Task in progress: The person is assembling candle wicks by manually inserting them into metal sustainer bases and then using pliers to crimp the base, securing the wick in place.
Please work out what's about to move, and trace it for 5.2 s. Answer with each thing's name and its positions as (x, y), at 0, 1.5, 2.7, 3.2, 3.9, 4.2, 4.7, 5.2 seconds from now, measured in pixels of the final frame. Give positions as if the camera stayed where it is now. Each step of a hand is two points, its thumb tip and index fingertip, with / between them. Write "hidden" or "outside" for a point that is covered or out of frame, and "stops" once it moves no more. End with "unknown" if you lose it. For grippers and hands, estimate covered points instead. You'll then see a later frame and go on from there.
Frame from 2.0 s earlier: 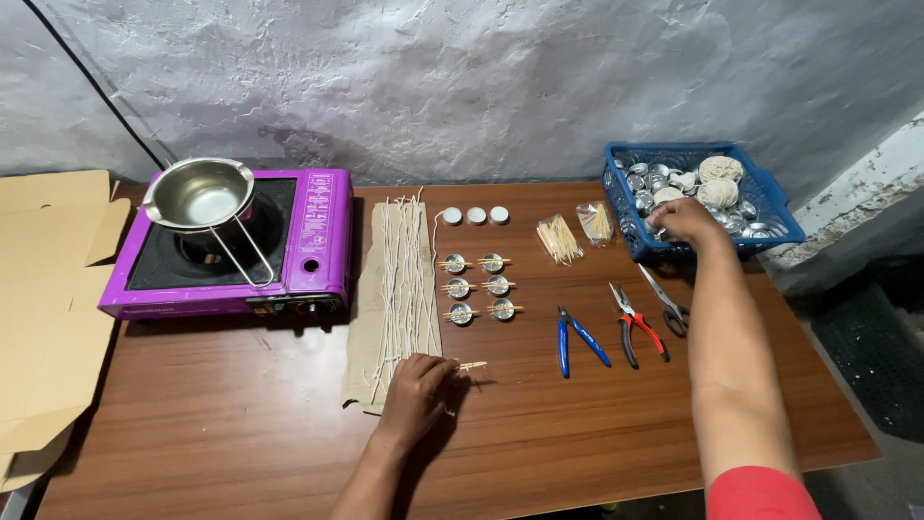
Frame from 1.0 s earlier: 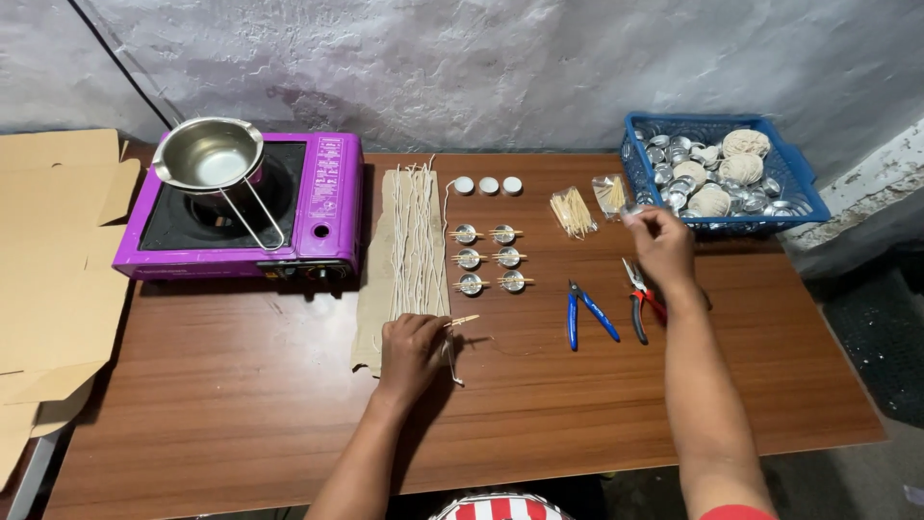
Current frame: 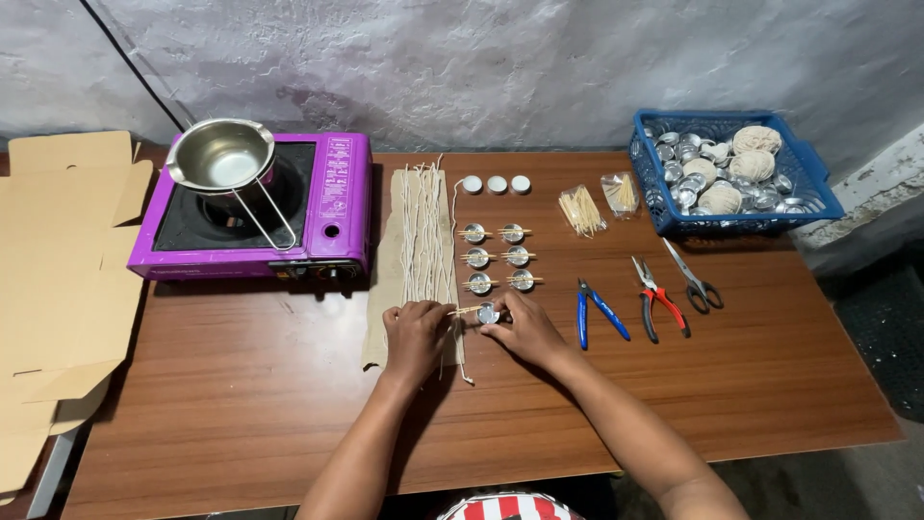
toothpick holder with wick: (465, 311) (484, 309) stops
left hand: (451, 319)/(455, 309) (457, 316)/(464, 307) (412, 332)/(426, 317) (405, 345)/(409, 331) (405, 330)/(403, 326) (405, 330)/(406, 327) (420, 360)/(423, 356) (432, 374)/(427, 353)
right hand: (483, 331)/(498, 311) (503, 308)/(500, 304) (523, 325)/(517, 322) (547, 345)/(539, 342) (563, 347)/(554, 343) (654, 309)/(660, 297) (711, 303)/(709, 286) (706, 303)/(718, 284)

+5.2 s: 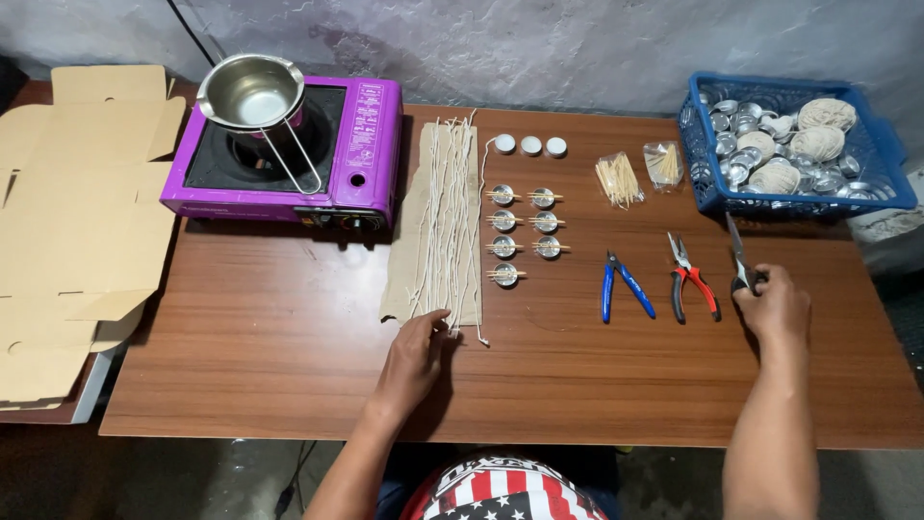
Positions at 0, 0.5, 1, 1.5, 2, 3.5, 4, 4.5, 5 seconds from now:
black-handled scissors: (741, 261) (535, 369) (498, 373) (496, 373) (506, 374) (559, 367) (731, 275) (741, 257) (735, 247)
short piece of white wick: hidden hidden (462, 336) (463, 338) (469, 333) (483, 328) (444, 293) (444, 263) (435, 264)
left hand: (448, 334)/(445, 312) (458, 340)/(455, 321) (457, 345)/(459, 334) (458, 347)/(456, 338) (457, 340)/(454, 332) (475, 337)/(473, 323) (443, 295)/(441, 290) (446, 265)/(439, 262) (437, 267)/(434, 258)
right hand: (742, 289)/(758, 269) (546, 407)/(534, 391) (500, 396)/(496, 393) (495, 393)/(491, 389) (503, 400)/(502, 390) (561, 397)/(553, 366) (732, 299)/(734, 283) (754, 281)/(742, 268) (741, 276)/(740, 266)

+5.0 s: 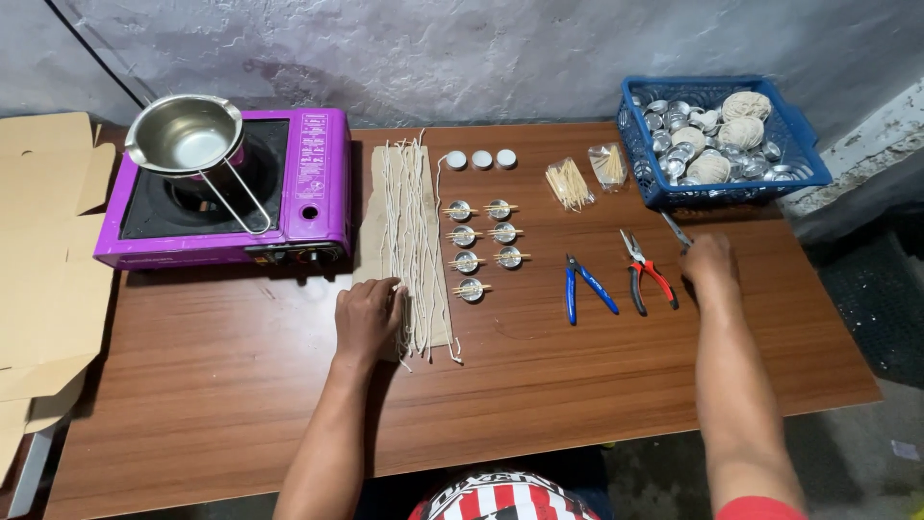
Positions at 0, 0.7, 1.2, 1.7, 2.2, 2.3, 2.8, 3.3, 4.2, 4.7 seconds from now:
pair of wooden toothpicks: hidden hidden hidden hidden (578, 202) (579, 206) (539, 242) (474, 311) (471, 317) (472, 307)
short piece of white wick: (399, 287) (394, 286) (391, 285) (392, 285) (389, 285) (389, 286) (427, 284) (466, 305) (455, 344) (453, 348)
left hand: (401, 290)/(397, 282) (398, 290)/(393, 281) (394, 288)/(391, 281) (394, 288)/(391, 281) (394, 288)/(389, 281) (394, 288)/(389, 280) (430, 283)/(428, 277) (472, 302)/(467, 295) (470, 304)/(457, 284) (468, 309)/(464, 302)
right hand: (691, 264)/(689, 254) (586, 210)/(583, 206) (578, 206)/(575, 204) (574, 203)/(573, 202) (581, 213)/(577, 215) (584, 213)/(582, 217) (551, 254)/(547, 251) (479, 315)/(476, 311) (479, 319)/(475, 314) (482, 309)/(479, 307)

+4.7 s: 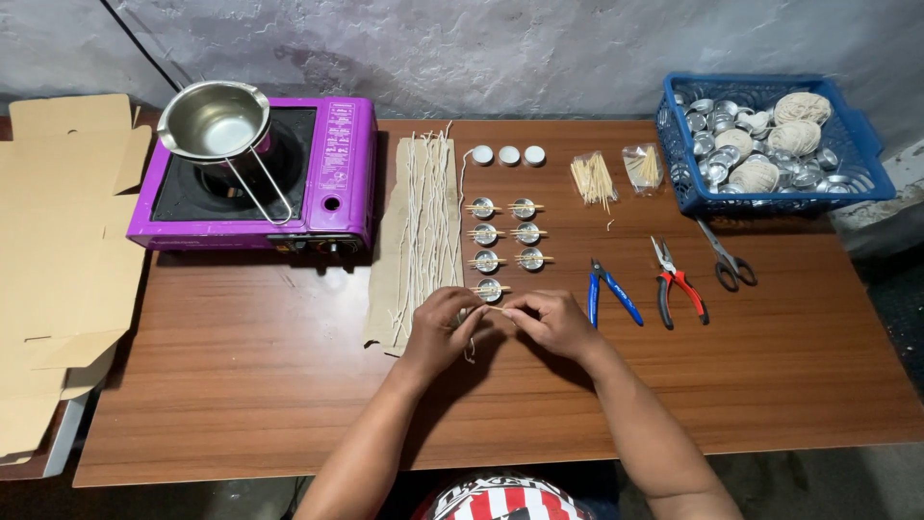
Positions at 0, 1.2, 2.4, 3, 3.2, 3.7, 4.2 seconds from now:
pair of wooden toothpicks: (492, 308) (471, 305) (494, 312) stops
left hand: (488, 309)/(484, 302) (473, 308)/(473, 305) (491, 323)/(495, 320) (496, 328)/(497, 323) (495, 323)/(496, 320) (488, 314)/(488, 308) (493, 316)/(493, 311)
right hand: (503, 311)/(500, 308) (562, 349)/(567, 343) (526, 314)/(527, 309) (517, 309)/(512, 308) (514, 308)/(511, 308) (503, 312)/(497, 307) (499, 315)/(494, 313)

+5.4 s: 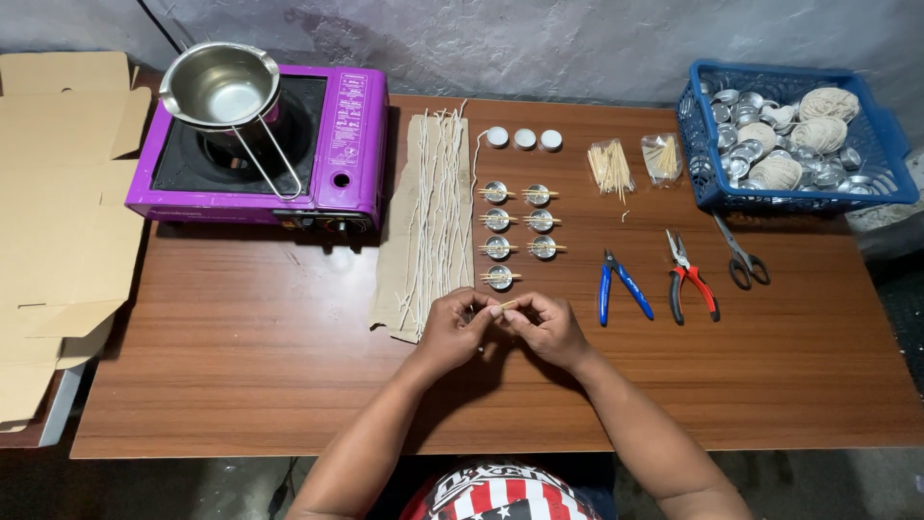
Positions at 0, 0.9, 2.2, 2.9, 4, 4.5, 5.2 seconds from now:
pair of wooden toothpicks: (507, 306) (504, 332) (506, 326) (497, 340) (499, 309) (504, 306) (507, 306)
left hand: (505, 315)/(504, 314) (495, 344)/(491, 346) (499, 331)/(501, 331) (495, 340)/(488, 346) (495, 319)/(499, 315) (504, 320)/(506, 313) (507, 317)/(509, 309)
right hand: (506, 315)/(505, 313) (513, 331)/(514, 332) (505, 320)/(501, 322) (509, 334)/(502, 333) (503, 319)/(498, 318) (508, 317)/(506, 313) (584, 298)/(634, 273)

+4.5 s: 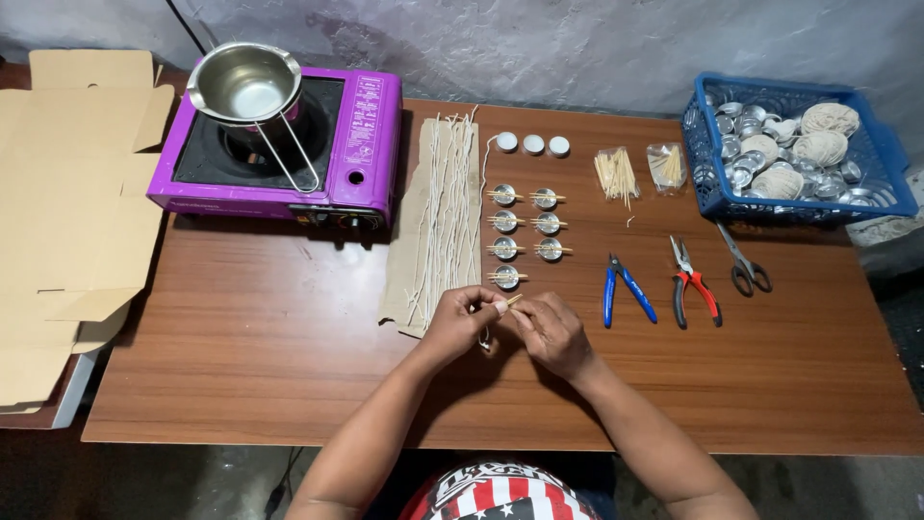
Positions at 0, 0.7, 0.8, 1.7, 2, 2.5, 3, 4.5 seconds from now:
blue-handled wire cutters: (622, 285) (622, 285) (617, 276) (542, 339) (540, 339) (537, 338) (537, 337) (564, 335)
left hand: (512, 313)/(514, 306) (514, 311)/(516, 304) (515, 310)/(516, 301) (512, 300)/(513, 293) (515, 300)/(516, 293) (514, 300)/(515, 293) stops
right hand: (515, 311)/(513, 307) (589, 297)/(638, 274) (590, 298)/(637, 278) (553, 331)/(519, 331) (548, 334)/(516, 333) (544, 330)/(515, 331) (541, 327)/(514, 328) (566, 321)/(548, 323)

